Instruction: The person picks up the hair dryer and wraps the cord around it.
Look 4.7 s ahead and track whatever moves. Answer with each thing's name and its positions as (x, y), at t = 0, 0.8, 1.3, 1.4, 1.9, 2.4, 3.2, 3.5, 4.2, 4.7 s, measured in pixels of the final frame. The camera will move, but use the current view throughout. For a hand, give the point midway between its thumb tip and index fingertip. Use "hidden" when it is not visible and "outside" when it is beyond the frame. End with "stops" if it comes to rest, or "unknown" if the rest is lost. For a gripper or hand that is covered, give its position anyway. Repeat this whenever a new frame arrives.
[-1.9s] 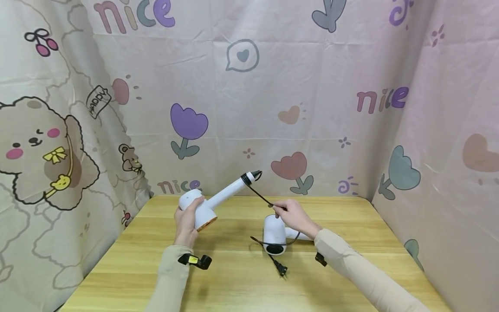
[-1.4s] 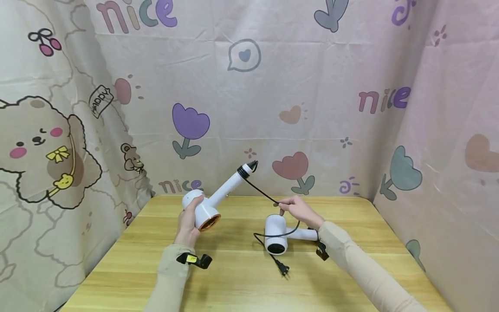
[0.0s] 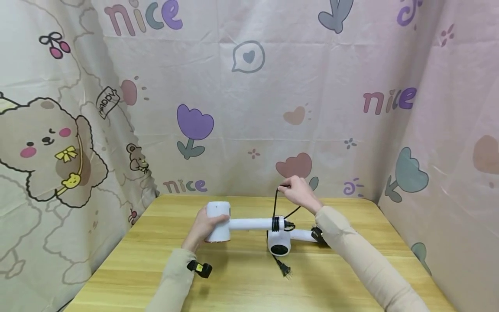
white hair dryer with copper ring and black cord: (236, 224) (226, 215) (226, 206) (225, 205) (221, 202) (223, 200) (232, 208) (235, 213) (234, 222) (236, 221)
left hand: (218, 213) (204, 204) (201, 197) (200, 197) (197, 198) (200, 198) (213, 206) (218, 210) stops
right hand: (274, 189) (270, 193) (267, 195) (266, 197) (267, 209) (272, 210) (272, 197) (278, 190) (270, 191) (271, 194)

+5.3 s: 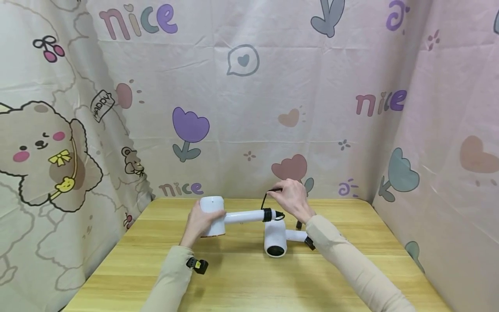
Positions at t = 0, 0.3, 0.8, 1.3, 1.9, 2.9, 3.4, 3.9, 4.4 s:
white hair dryer with copper ring and black cord: (231, 218) (228, 213) (222, 207) (223, 203) (225, 202) (237, 223) (237, 222) (236, 222) (232, 213)
left hand: (209, 209) (206, 204) (200, 200) (202, 202) (207, 202) (219, 212) (219, 211) (217, 211) (208, 204)
right hand: (264, 194) (263, 196) (258, 202) (264, 203) (280, 204) (283, 184) (281, 181) (276, 185) (272, 193)

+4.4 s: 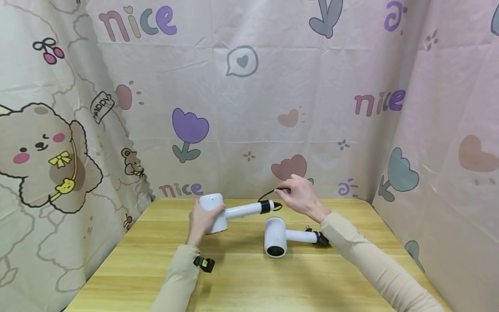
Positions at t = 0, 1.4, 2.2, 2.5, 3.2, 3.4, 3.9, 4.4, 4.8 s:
white hair dryer with copper ring and black cord: (232, 213) (219, 211) (223, 208) (226, 206) (239, 221) (239, 223) (241, 228) (234, 224) (229, 217)
left hand: (208, 204) (197, 204) (201, 205) (208, 205) (222, 216) (221, 215) (222, 217) (214, 214) (206, 209)
right hand: (272, 193) (266, 216) (274, 226) (284, 219) (286, 194) (286, 187) (275, 185) (270, 191) (269, 201)

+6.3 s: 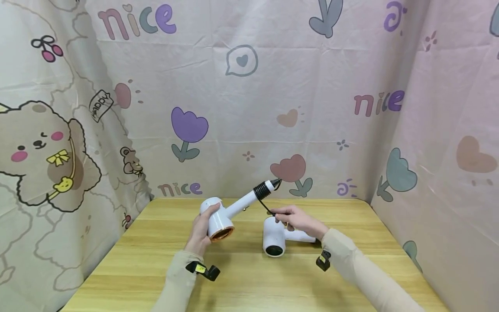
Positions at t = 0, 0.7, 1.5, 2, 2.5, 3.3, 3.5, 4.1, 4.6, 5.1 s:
white hair dryer with copper ring and black cord: (232, 211) (239, 226) (242, 231) (233, 229) (223, 231) (214, 237) (211, 241) (210, 246) stops
left hand: (210, 207) (222, 214) (225, 216) (214, 216) (205, 217) (192, 224) (190, 228) (185, 231) stops
right hand: (268, 216) (273, 212) (265, 217) (254, 224) (243, 232) (232, 235) (230, 238) (228, 238) (227, 239) (235, 234)

